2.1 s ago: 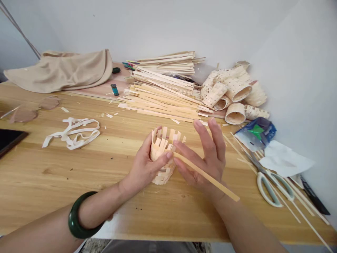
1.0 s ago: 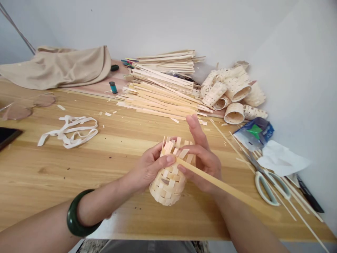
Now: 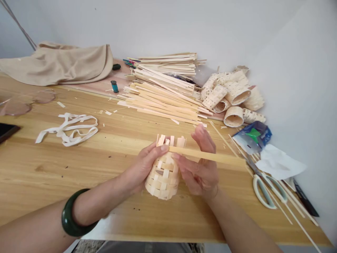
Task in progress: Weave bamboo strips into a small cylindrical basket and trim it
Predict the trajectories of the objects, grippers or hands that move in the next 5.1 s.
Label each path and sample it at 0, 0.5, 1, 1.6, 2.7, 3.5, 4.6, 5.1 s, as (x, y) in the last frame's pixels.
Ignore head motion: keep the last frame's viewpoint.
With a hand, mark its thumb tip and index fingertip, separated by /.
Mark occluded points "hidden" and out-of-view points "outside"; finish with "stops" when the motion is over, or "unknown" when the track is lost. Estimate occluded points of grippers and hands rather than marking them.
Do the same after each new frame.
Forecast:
small woven bamboo basket: (165, 169) (157, 154) (160, 157) (168, 150) (159, 153) (161, 160) (164, 169) (167, 174)
bamboo weaving strip: (207, 156) (188, 144) (189, 148) (188, 133) (182, 150) (184, 146) (191, 156) (189, 153)
left hand: (172, 145)/(175, 143) (160, 138)/(155, 125) (166, 144)/(158, 126) (176, 153)/(155, 121) (164, 146)/(165, 144) (168, 145)/(161, 139) (172, 150)/(174, 146) (173, 147)/(182, 152)
right hand: (184, 167)/(172, 164) (184, 153)/(177, 162) (179, 146)/(176, 152) (186, 136)/(180, 136) (179, 148)/(174, 147) (177, 141)/(175, 151) (172, 156)/(174, 158) (175, 156)/(174, 155)

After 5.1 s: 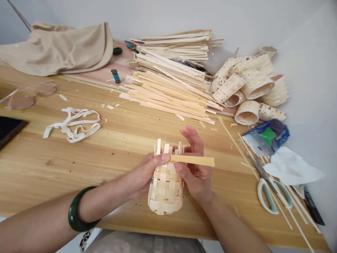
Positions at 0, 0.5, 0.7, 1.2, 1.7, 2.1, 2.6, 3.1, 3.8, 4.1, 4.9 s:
small woven bamboo basket: (166, 181) (167, 176) (167, 177) (164, 174) (159, 168) (160, 169) (161, 168) (165, 169) (171, 157) (171, 155) (166, 164)
bamboo weaving strip: (192, 160) (186, 151) (187, 148) (187, 153) (183, 149) (183, 150) (183, 154) (184, 152) (190, 150) (190, 148) (186, 153)
left hand: (175, 154)/(185, 155) (172, 151)/(179, 152) (172, 149)/(179, 151) (171, 152)/(175, 149) (168, 151)/(164, 136) (168, 153)/(167, 139) (172, 156)/(158, 128) (171, 160)/(156, 123) (179, 175)/(171, 147) (178, 173)/(172, 144) (180, 163)/(163, 129)
right hand: (176, 163)/(174, 163) (175, 159)/(172, 155) (174, 160)/(172, 159) (175, 159)/(170, 160) (174, 158)/(171, 153) (172, 157)/(172, 149) (177, 154)/(177, 155) (181, 151)/(180, 154) (186, 148)/(184, 153) (186, 146)/(186, 151) (180, 152)/(181, 157)

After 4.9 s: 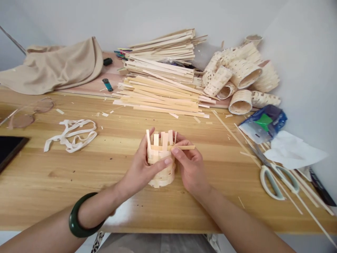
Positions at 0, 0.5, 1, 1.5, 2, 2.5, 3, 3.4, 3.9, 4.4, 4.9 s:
small woven bamboo basket: (161, 161) (158, 163) (161, 165) (158, 162) (156, 161) (150, 168) (153, 166) (154, 169) (157, 171) (157, 167) (158, 172)
bamboo weaving strip: (179, 148) (175, 152) (175, 146) (173, 143) (168, 139) (164, 144) (170, 146) (172, 151) (163, 157) hidden hidden
white-handled scissors: (270, 167) (270, 167) (270, 167) (270, 167) (274, 171) (267, 166) (240, 196) (188, 188) (185, 182) (204, 195) (185, 210)
left hand: (174, 158)/(157, 128) (160, 154)/(157, 129) (159, 141)/(173, 142) (161, 142)/(169, 144) (156, 139)/(166, 143) (147, 143)/(168, 150) (152, 149)/(163, 144) (157, 155)/(163, 148) (160, 159)/(168, 148) (154, 149)/(165, 146) (156, 151)/(170, 150)
right hand: (173, 147)/(175, 152) (171, 152)/(178, 134) (171, 146)/(175, 134) (175, 139)/(176, 128) (283, 187)/(276, 184) (271, 174)/(266, 166) (226, 201)/(224, 181) (171, 203)/(175, 177) (168, 197)/(169, 174) (192, 216)/(183, 181) (191, 226)/(167, 209)

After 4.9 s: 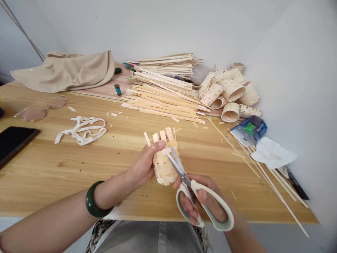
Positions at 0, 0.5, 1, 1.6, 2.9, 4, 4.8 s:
small woven bamboo basket: (166, 160) (166, 159) (164, 157) (168, 160) (166, 154) (166, 151) (161, 150)
white-handled scissors: (191, 186) (190, 183) (211, 191) (189, 183) (198, 193) (207, 179) (206, 172)
left hand: (167, 140)/(175, 144) (168, 142)/(173, 143) (159, 135)/(171, 137) (159, 140)/(173, 139) (161, 135)/(167, 134) (161, 132)/(169, 134) (159, 131)/(163, 135)
right hand: (197, 192)/(174, 190) (196, 181)/(175, 191) (194, 206)/(191, 183) (180, 183)/(179, 181) (203, 190)/(178, 205) (194, 179)/(196, 173) (198, 172)/(202, 168)

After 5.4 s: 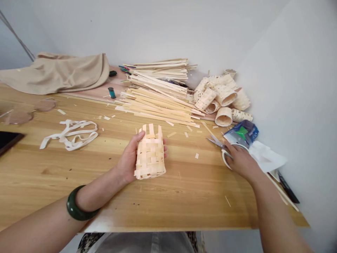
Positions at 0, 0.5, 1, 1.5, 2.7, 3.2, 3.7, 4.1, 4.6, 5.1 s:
small woven bamboo basket: (150, 154) (148, 151) (144, 145) (149, 158) (156, 141) (154, 147) (157, 143) (159, 143) (159, 145) (155, 151)
white-handled scissors: (225, 148) (219, 141) stops
left hand: (146, 132)/(160, 136) (142, 130)/(157, 133) (137, 125)/(152, 127) (145, 130)/(164, 136) (165, 153)/(160, 133) (164, 144)/(158, 136) (161, 143)/(147, 119) (161, 145)/(154, 132) (151, 136)/(151, 121) (147, 128)/(146, 135)
right hand: (226, 152)/(223, 143) (201, 135)/(202, 130) (169, 158)/(163, 144) (238, 216)/(232, 211) (169, 137)/(169, 138) (167, 142)/(164, 139) (160, 144)/(159, 134) (160, 145)/(163, 134) (161, 146)/(160, 134) (161, 146)/(151, 144)

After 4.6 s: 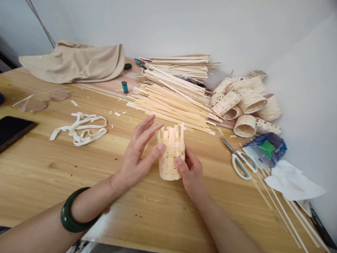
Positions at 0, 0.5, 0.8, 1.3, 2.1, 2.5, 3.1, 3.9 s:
small woven bamboo basket: (171, 154) (166, 161) (167, 159) (162, 152) (157, 149) (156, 145) (156, 144) (152, 143)
white-handled scissors: (237, 154) (237, 154) (237, 154) (237, 154) (236, 155) (236, 156) (238, 156) (187, 177)
left hand: (164, 145)/(166, 126) (160, 135)/(159, 142) (158, 133)/(158, 138) (167, 141)/(174, 146) (154, 129)/(171, 137) (151, 127)/(168, 134) (152, 128)/(166, 132) (153, 130)/(159, 131)
right hand: (174, 156)/(173, 141) (174, 157)/(161, 151) (175, 155)/(163, 152) (181, 151)/(173, 141) (231, 157)/(236, 153) (234, 159)/(233, 160) (238, 162)/(239, 154) (188, 188)/(184, 170)

